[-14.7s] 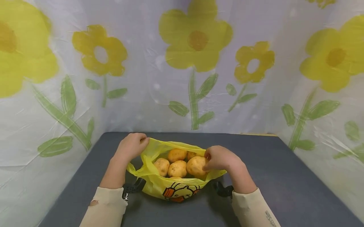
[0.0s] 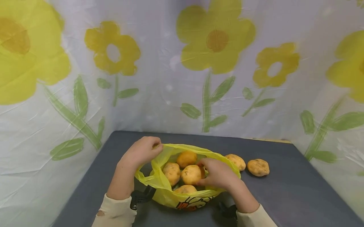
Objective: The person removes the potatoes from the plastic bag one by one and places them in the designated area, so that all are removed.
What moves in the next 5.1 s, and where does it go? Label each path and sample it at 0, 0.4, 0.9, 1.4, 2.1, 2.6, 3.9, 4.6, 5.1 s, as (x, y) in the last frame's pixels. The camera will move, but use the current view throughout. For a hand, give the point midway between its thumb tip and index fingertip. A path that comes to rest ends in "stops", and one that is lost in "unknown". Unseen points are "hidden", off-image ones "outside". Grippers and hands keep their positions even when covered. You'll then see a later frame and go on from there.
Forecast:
round yellow potato: (192, 175) (195, 172) (198, 170) (208, 167) (224, 164) (239, 164) (255, 182) (250, 182) (247, 183)
right hand: (193, 174) (195, 171) (198, 170) (206, 165) (220, 163) (235, 160) (255, 180) unknown

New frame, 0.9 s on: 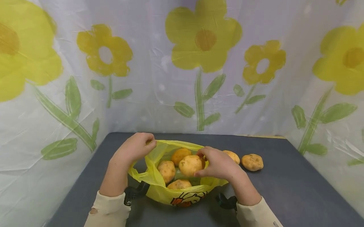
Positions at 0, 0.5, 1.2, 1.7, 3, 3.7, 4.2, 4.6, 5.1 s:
round yellow potato: (191, 165) (200, 161) (214, 157) (229, 156) (245, 173) (241, 173) (238, 173) (239, 176) (239, 176)
right hand: (192, 166) (199, 161) (212, 157) (228, 154) (248, 174) unknown

